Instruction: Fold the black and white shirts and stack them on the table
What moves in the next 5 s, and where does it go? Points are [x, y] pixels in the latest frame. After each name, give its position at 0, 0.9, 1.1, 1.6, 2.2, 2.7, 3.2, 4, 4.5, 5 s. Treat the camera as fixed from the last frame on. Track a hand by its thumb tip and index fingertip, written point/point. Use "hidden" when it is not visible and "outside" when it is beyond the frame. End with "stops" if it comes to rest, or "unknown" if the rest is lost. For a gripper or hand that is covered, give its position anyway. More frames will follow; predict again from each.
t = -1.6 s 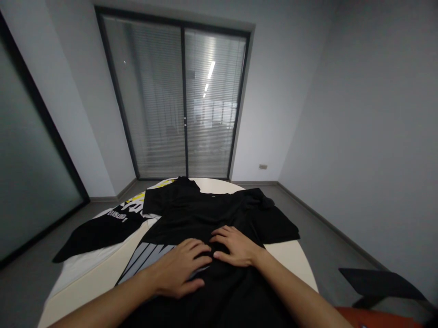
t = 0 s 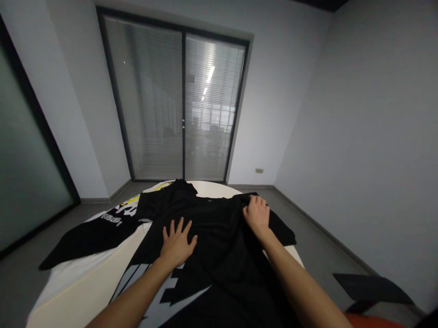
left hand: [195, 236]/[190, 222] [198, 238]/[195, 221] [198, 236]/[194, 221] [202, 242]/[202, 223] [205, 248]/[205, 229] [205, 250]/[206, 230] [205, 250]/[206, 230] [202, 236]/[201, 223] [152, 200]/[149, 198] [144, 195]/[144, 188]

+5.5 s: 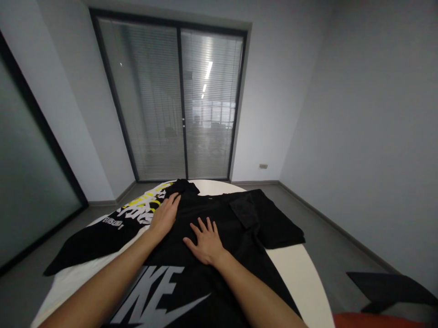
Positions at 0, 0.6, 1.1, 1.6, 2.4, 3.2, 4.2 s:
black Nike T-shirt: [201, 266] [200, 266] [200, 264] [196, 261] [198, 261] [202, 262] [196, 249]
left hand: [170, 210]/[182, 197] [165, 210]/[163, 206] [158, 213]/[158, 213] [161, 213]/[161, 212] [162, 213]/[165, 207] [170, 201]/[174, 199] [161, 196]/[160, 187]
right hand: [185, 238]/[191, 224] [184, 239]/[191, 223] [185, 227]/[192, 221] [183, 194]/[186, 186] [188, 200]/[185, 193] [245, 199]/[247, 199] [230, 198]/[229, 190]

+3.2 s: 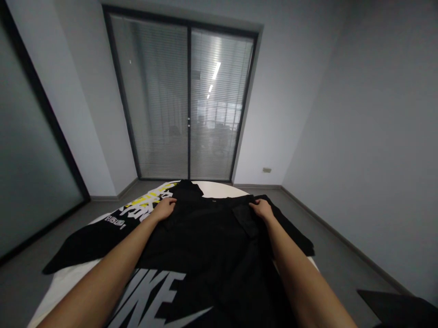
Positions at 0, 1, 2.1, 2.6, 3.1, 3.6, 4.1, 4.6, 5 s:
black Nike T-shirt: [205, 270] [199, 256] [198, 267] [197, 267] [196, 267] [194, 267] [195, 267] [200, 263] [200, 265]
left hand: [175, 203]/[178, 200] [166, 197]/[165, 188] [202, 247]/[199, 229] [211, 246]/[208, 229] [207, 240]/[205, 227] [201, 237]/[201, 228] [199, 240]/[203, 238] [207, 234]/[209, 231] [205, 252]/[208, 239]
right hand: [251, 205]/[253, 205] [236, 203]/[235, 194] [219, 226]/[223, 216] [246, 220]/[245, 219] [234, 215]/[232, 208] [209, 228]/[205, 212] [207, 233]/[212, 229] [212, 224]/[215, 221] [221, 253]/[232, 253]

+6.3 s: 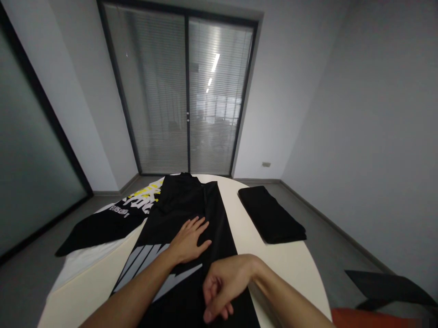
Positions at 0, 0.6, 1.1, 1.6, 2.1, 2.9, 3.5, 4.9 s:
black Nike T-shirt: [196, 248] [196, 248] [196, 248] [201, 251] [208, 253] [216, 254] [218, 254] [219, 251]
left hand: [209, 242]/[209, 223] [209, 237]/[208, 220] [200, 222]/[199, 212] [173, 207]/[172, 203] [176, 210]/[179, 202] [204, 213]/[211, 208] [205, 226]/[205, 216] [213, 230]/[216, 230]
right hand: outside/[215, 312] [218, 282]/[212, 230] [212, 266]/[212, 226] [219, 281]/[218, 228] [214, 240]/[217, 216] unknown

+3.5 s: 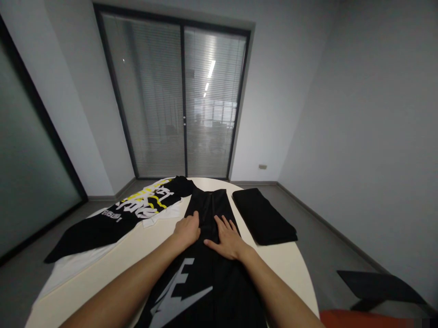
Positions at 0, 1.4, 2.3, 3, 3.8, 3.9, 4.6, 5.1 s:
black Nike T-shirt: [209, 256] [210, 253] [210, 251] [208, 249] [205, 243] stops
left hand: [198, 229]/[198, 219] [205, 232]/[208, 232] [207, 275]/[217, 277] [209, 312]/[224, 269] [206, 312]/[223, 267] [205, 312]/[223, 267] [190, 255]/[199, 241] [179, 244]/[189, 252]
right hand: [205, 241]/[213, 217] [209, 232]/[212, 220] [214, 230]/[212, 220] [211, 213]/[215, 211] [202, 207]/[204, 202] [204, 208]/[204, 201] outside/[193, 304] [199, 283]/[205, 275]

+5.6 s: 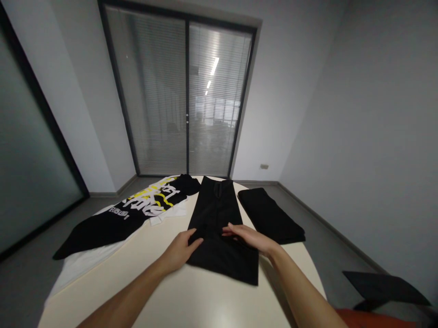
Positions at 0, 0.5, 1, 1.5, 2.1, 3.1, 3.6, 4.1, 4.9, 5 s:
black Nike T-shirt: [220, 239] [217, 241] [214, 248] [212, 264] [212, 268] [213, 275] [213, 272] [213, 271] [210, 273] [209, 274]
left hand: [205, 238]/[206, 238] [203, 245]/[206, 242] [197, 232]/[203, 230] [194, 263]/[194, 267] [197, 243]/[203, 231] [193, 240]/[194, 236] [191, 223]/[193, 215] [203, 244]/[205, 228] [185, 224]/[187, 217] [186, 223]/[188, 218]
right hand: [229, 225]/[224, 235] [235, 259]/[230, 246] [236, 238]/[232, 228] [242, 273]/[227, 258] [232, 244]/[225, 231] [230, 243]/[227, 238] [232, 225]/[227, 218] [215, 241]/[214, 223] [232, 224]/[232, 219] [234, 227]/[233, 223]

